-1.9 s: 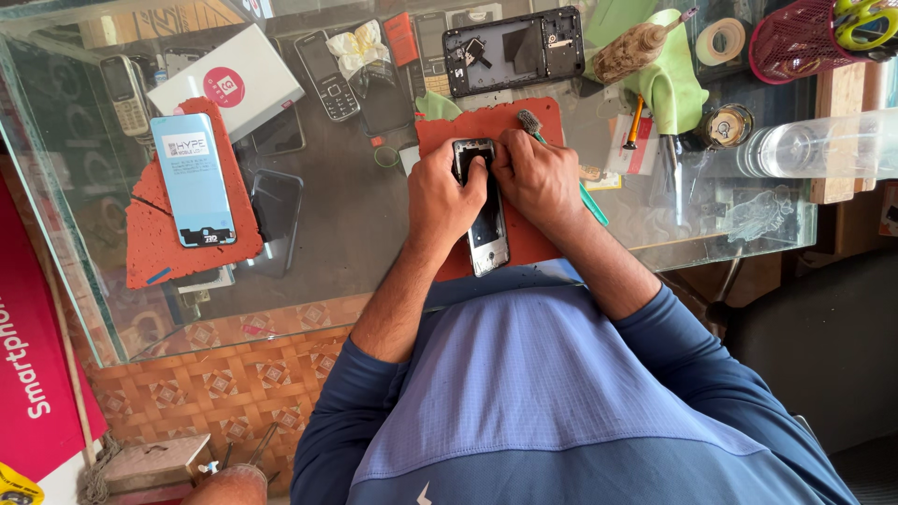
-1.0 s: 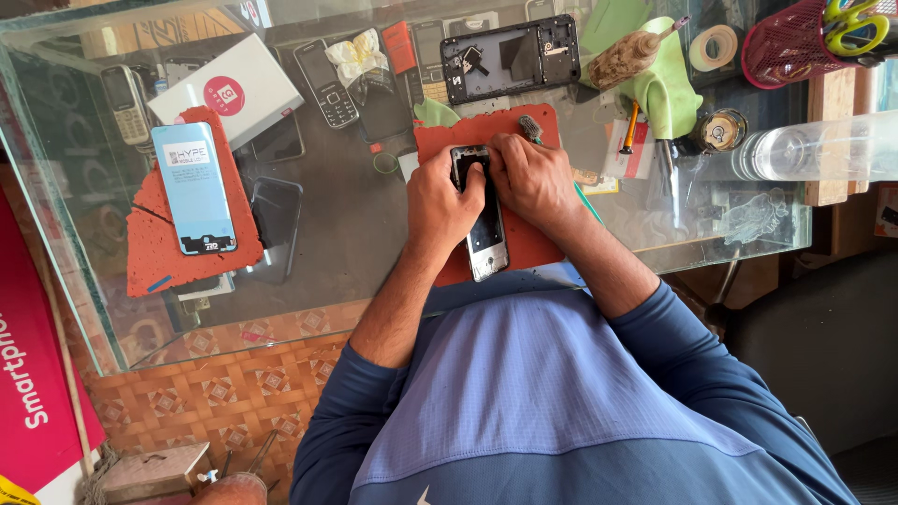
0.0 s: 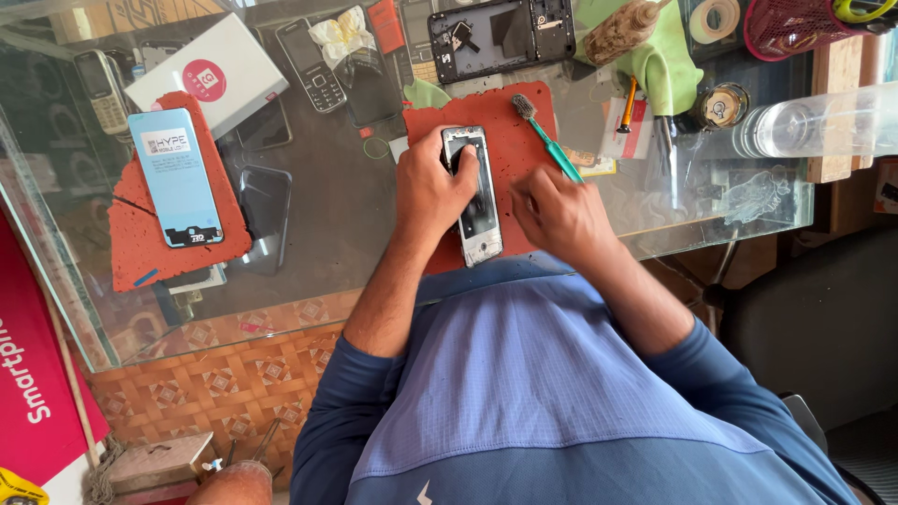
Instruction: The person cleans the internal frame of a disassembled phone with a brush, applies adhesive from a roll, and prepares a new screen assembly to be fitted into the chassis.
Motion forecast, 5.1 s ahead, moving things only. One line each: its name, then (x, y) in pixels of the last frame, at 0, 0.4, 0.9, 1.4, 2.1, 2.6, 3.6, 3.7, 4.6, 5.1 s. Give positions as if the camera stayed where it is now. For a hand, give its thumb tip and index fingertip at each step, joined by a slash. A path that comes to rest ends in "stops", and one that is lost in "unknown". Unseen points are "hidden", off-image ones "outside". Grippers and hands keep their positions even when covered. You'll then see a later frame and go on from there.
disassembled phone inner frame: (473, 196) (456, 193) (453, 191) (453, 190) (476, 202) (483, 203) (482, 203) (483, 203) (459, 175) (462, 175)
left hand: (469, 147)/(464, 135) (460, 147)/(442, 144) (457, 145)/(435, 147) (459, 143)/(436, 144) (476, 151)/(465, 147) (483, 150)/(471, 150) (482, 150)/(472, 148) (481, 150)/(471, 148) (446, 161)/(412, 162) (448, 161)/(416, 161)
right hand: (514, 195)/(524, 191) (494, 152)/(500, 145) (486, 142)/(494, 137) (491, 149)/(494, 139) (502, 162)/(506, 157) (497, 146)/(503, 141) (499, 171)/(510, 164) (503, 197)/(517, 194) (518, 167)/(529, 164) (517, 165)/(528, 164)

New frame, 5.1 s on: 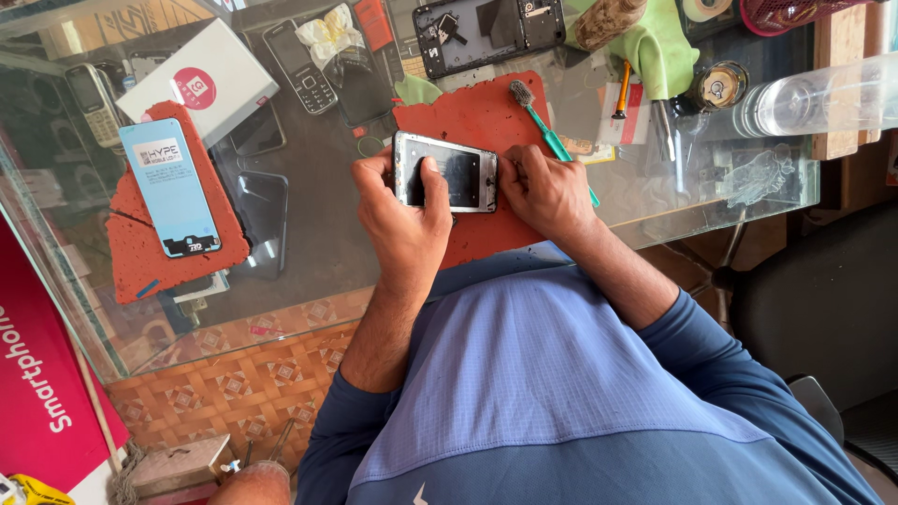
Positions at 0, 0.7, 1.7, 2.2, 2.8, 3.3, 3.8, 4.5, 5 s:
disassembled phone inner frame: (446, 174) (447, 176) (454, 183) (463, 167) (472, 167) (470, 167) (470, 166) (443, 161) (451, 167)
left hand: (431, 161)/(399, 161) (433, 164)/(399, 160) (442, 179)/(414, 177) (466, 206)/(414, 166) (480, 175)/(444, 116) (479, 173)/(444, 118) (479, 172)/(446, 119) (461, 169)/(438, 156) (470, 175)/(441, 160)
right hand: (506, 161)/(516, 159) (506, 160)/(514, 161) (528, 200)/(535, 196) (510, 158)/(517, 153) (482, 113)/(490, 110) (483, 116)/(490, 113) (486, 137)/(491, 133) (524, 184)/(526, 178) (512, 173)/(516, 169)

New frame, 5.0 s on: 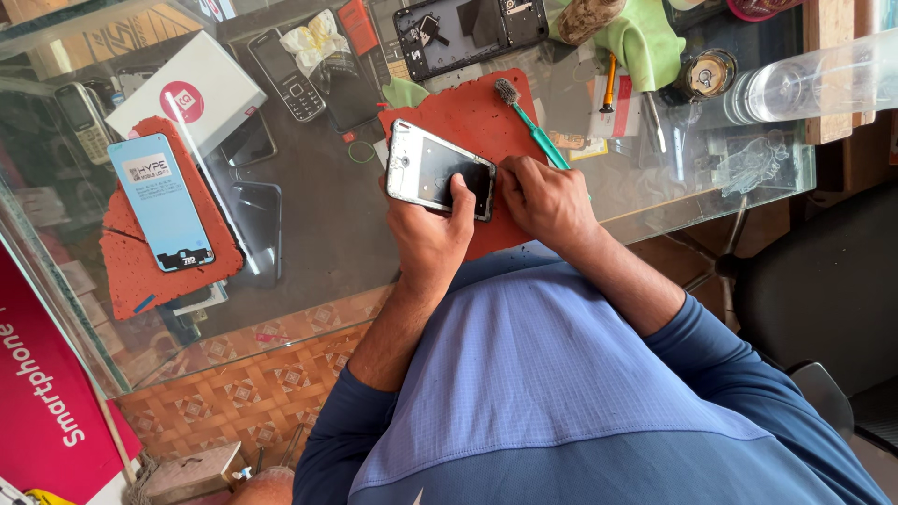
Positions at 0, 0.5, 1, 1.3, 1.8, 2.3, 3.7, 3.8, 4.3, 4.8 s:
disassembled phone inner frame: (441, 171) (444, 171) (440, 170) (433, 160) (446, 184) (442, 182) (459, 175) (457, 173) (445, 158) (443, 158)
green toothbrush: (540, 136) (540, 136) (540, 136) (544, 138) (528, 178) (525, 189) (505, 176) (486, 129) (547, 201) (525, 244)
left hand: (460, 178)/(430, 164) (465, 179)/(422, 153) (457, 179)/(422, 151) (445, 163)/(409, 135) (463, 183)/(428, 159) (461, 178)/(421, 159) (466, 169)/(453, 158) (464, 169)/(452, 155) (452, 156)/(430, 129) (453, 162)/(438, 144)
right hand: (503, 173)/(507, 169) (506, 172)/(509, 170) (555, 145)/(553, 136) (556, 158)/(563, 132) (547, 210)/(530, 162) (533, 224)/(527, 174) (538, 211)/(505, 164) (516, 173)/(484, 118) (565, 249)/(545, 195) (544, 264)/(518, 214)

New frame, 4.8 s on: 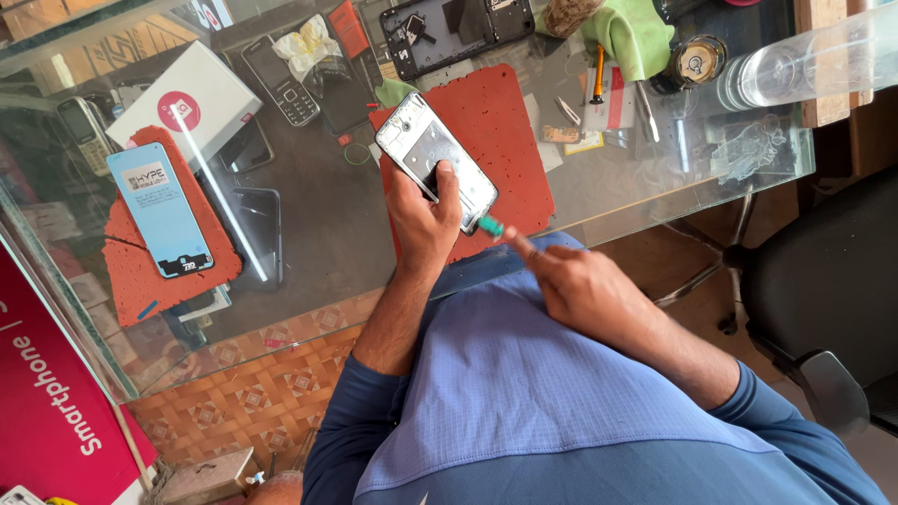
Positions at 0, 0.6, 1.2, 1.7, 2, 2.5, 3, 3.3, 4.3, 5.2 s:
green toothbrush: (522, 244) (548, 221) (540, 221) (542, 217) (543, 231) (539, 230) (570, 141) (560, 161) stops
small metal blade: (568, 111) (568, 111) (568, 111) (568, 111) (568, 111) (568, 111) (568, 111) (550, 132) (502, 189) hidden
left hand: (446, 165)/(431, 148) (447, 161)/(426, 136) (447, 151)/(428, 128) (449, 148)/(437, 137) (449, 147)/(437, 132) (452, 148)/(440, 147) (451, 153)/(432, 128) (445, 154)/(413, 119) (448, 157)/(432, 143) (454, 153)/(439, 149)
right hand: (541, 263)/(514, 214) (551, 254)/(520, 201) (555, 247)/(517, 198) (556, 248)/(519, 195) (556, 259)/(522, 204) (553, 258)/(522, 206) (573, 188)/(570, 135) (577, 117)/(583, 111) (513, 192)/(508, 177) (504, 196)/(508, 192)

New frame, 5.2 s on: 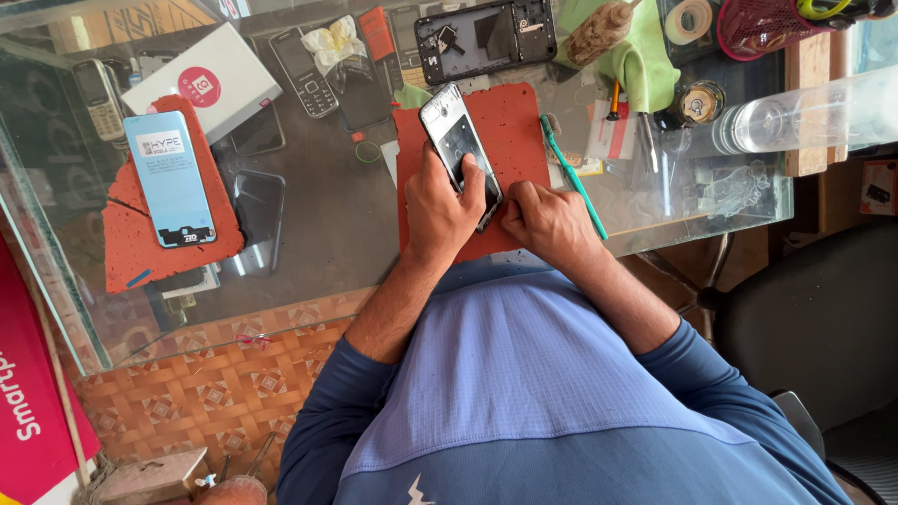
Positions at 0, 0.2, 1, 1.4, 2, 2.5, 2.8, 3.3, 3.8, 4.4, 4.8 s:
disassembled phone inner frame: (462, 154) (462, 154) (462, 154) (463, 154) (462, 155) (462, 155) (463, 155) (463, 154) (461, 155) (443, 170) (468, 173)
left hand: (471, 156)/(457, 150) (472, 154)/(457, 152) (471, 156)/(457, 150) (473, 154)/(457, 145) (473, 155)/(456, 143) (472, 156)/(456, 148) (473, 156)/(459, 153) (473, 156)/(458, 149) (471, 156)/(457, 151) (456, 177)/(437, 160) (483, 187)/(467, 176)
right hand: (511, 204)/(516, 201) (512, 200)/(518, 197) (516, 201)/(521, 195) (517, 204)/(523, 198) (517, 203)/(523, 197) (517, 204)/(524, 197) (517, 206)/(523, 199) (518, 203)/(524, 196) (520, 204)/(526, 199) (516, 189)/(522, 186) (514, 194)/(532, 192)

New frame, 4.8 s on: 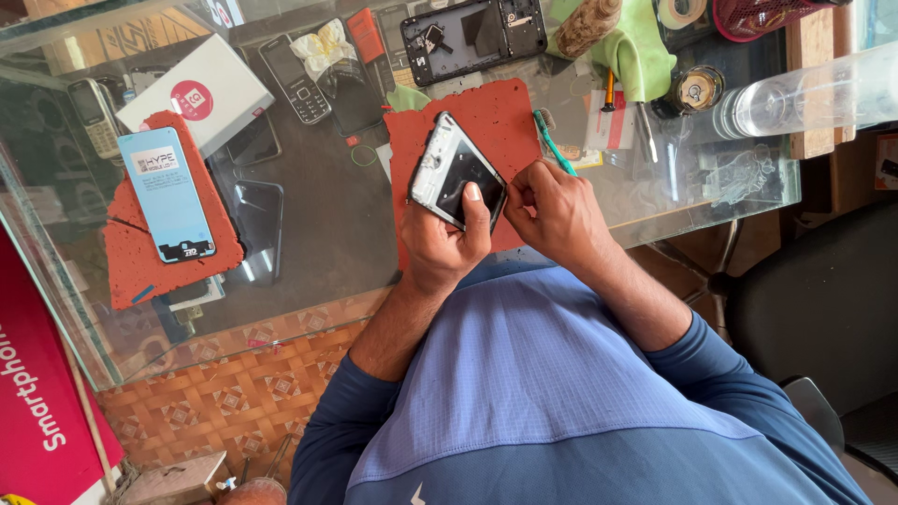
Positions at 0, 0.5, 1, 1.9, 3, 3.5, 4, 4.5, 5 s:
disassembled phone inner frame: (459, 174) (448, 166) (429, 155) (437, 150) (435, 185) (425, 186) (459, 194) stops
green toothbrush: (560, 159) (560, 159) (560, 159) (522, 181) (586, 186) (564, 186) (503, 144) (457, 143) (507, 203)
small metal blade: (509, 185) (514, 188) (528, 184) stops
left hand: (474, 188)/(458, 177) (461, 181)/(443, 168) (439, 159)/(423, 144) (455, 157)/(429, 147) (447, 190)/(412, 162) (441, 189)/(412, 170) (467, 188)/(453, 179) (467, 188)/(453, 169) (467, 185)/(455, 177)
right hand: (509, 192)/(527, 190) (530, 187)/(534, 190) (569, 158)/(592, 115) (525, 220)/(515, 163) (546, 218)/(535, 206) (530, 219)/(529, 203) (503, 183)/(488, 127) (483, 191)/(460, 137) (534, 242)/(502, 188)

